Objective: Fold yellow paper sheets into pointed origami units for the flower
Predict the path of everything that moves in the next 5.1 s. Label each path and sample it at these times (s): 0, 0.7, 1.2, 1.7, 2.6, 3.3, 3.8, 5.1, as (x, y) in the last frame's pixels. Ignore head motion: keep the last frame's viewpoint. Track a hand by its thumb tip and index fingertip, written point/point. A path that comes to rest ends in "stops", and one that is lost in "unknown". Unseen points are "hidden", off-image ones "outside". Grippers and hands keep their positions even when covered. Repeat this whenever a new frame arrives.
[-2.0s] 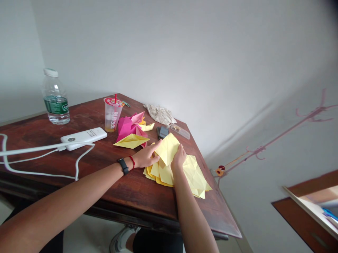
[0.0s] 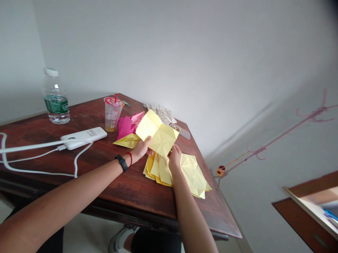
pale yellow creased origami sheet: (157, 134) (154, 132) (156, 132) (157, 132) (159, 133) (160, 134) (164, 137) (163, 137)
left hand: (153, 136)/(154, 146) (152, 136)/(152, 143) (153, 139)/(154, 144) (154, 142)/(153, 148) (160, 146)/(160, 155) (159, 145)/(160, 154) (160, 148)/(160, 156) (158, 147)/(156, 159)
right hand: (171, 144)/(169, 146) (159, 151)/(174, 135) (161, 150)/(163, 142) (163, 145)/(166, 142) (166, 144)/(173, 143) (169, 142)/(168, 144) (164, 144)/(164, 142) (183, 144)/(171, 149)

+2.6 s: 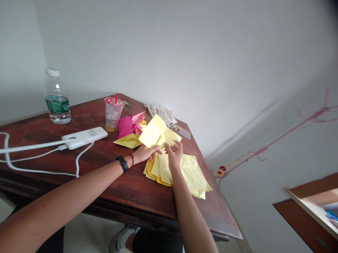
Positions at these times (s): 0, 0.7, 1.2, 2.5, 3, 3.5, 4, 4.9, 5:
right hand: (167, 144)/(173, 143) (169, 142)/(169, 144) (165, 144)/(165, 142) (184, 144)/(172, 150) (184, 144)/(172, 150) (175, 142)/(167, 153) (161, 145)/(161, 152) (181, 143)/(174, 155) (181, 143)/(173, 154)

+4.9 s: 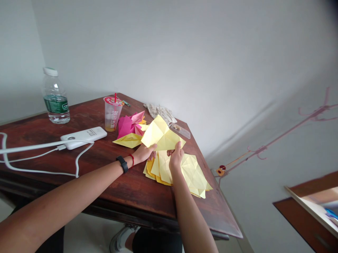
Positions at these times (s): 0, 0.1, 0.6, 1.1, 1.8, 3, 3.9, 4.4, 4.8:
pale yellow creased origami sheet: (162, 135) (162, 135) (162, 135) (162, 135) (163, 137) (162, 137) (171, 136) (173, 137) (168, 137)
left hand: (157, 145)/(155, 157) (157, 145)/(155, 157) (158, 145)/(155, 158) (158, 146)/(156, 158) (158, 147)/(157, 156) (162, 150)/(159, 156) (157, 151)/(160, 148) (163, 149)/(161, 148) (162, 148)/(160, 150)
right hand: (181, 142)/(173, 154) (180, 142)/(173, 154) (179, 142)/(172, 154) (178, 142)/(172, 153) (178, 142)/(171, 153) (161, 145)/(162, 146) (169, 144)/(172, 140) (167, 144)/(170, 140) (164, 145)/(166, 138)

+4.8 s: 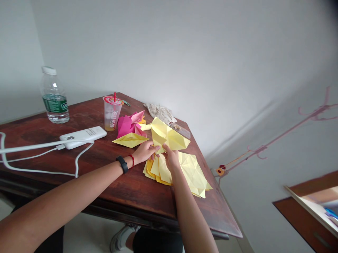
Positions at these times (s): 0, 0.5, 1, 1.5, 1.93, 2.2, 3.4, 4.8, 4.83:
pale yellow creased origami sheet: (168, 136) (166, 136) (163, 138) (163, 138) (164, 137) (163, 138) stops
left hand: (162, 148)/(160, 150) (162, 147)/(158, 154) (160, 144)/(158, 147) (160, 145)/(157, 149) (161, 144)/(160, 145) (161, 145)/(160, 144) (160, 144)/(160, 137) stops
right hand: (164, 144)/(165, 138) (162, 145)/(162, 139) (160, 146)/(161, 139) stops

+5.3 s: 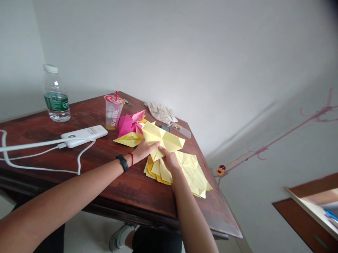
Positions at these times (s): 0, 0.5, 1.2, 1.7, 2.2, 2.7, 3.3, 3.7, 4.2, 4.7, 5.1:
pale yellow creased origami sheet: (162, 139) (163, 139) (171, 136) (171, 136) (173, 136) stops
left hand: (161, 143)/(161, 141) (160, 138)/(161, 139) (165, 151)/(160, 154) stops
right hand: (160, 147)/(161, 139) (160, 148)/(163, 138) (166, 144)/(171, 135) (167, 143)/(172, 135) (168, 143)/(173, 135) stops

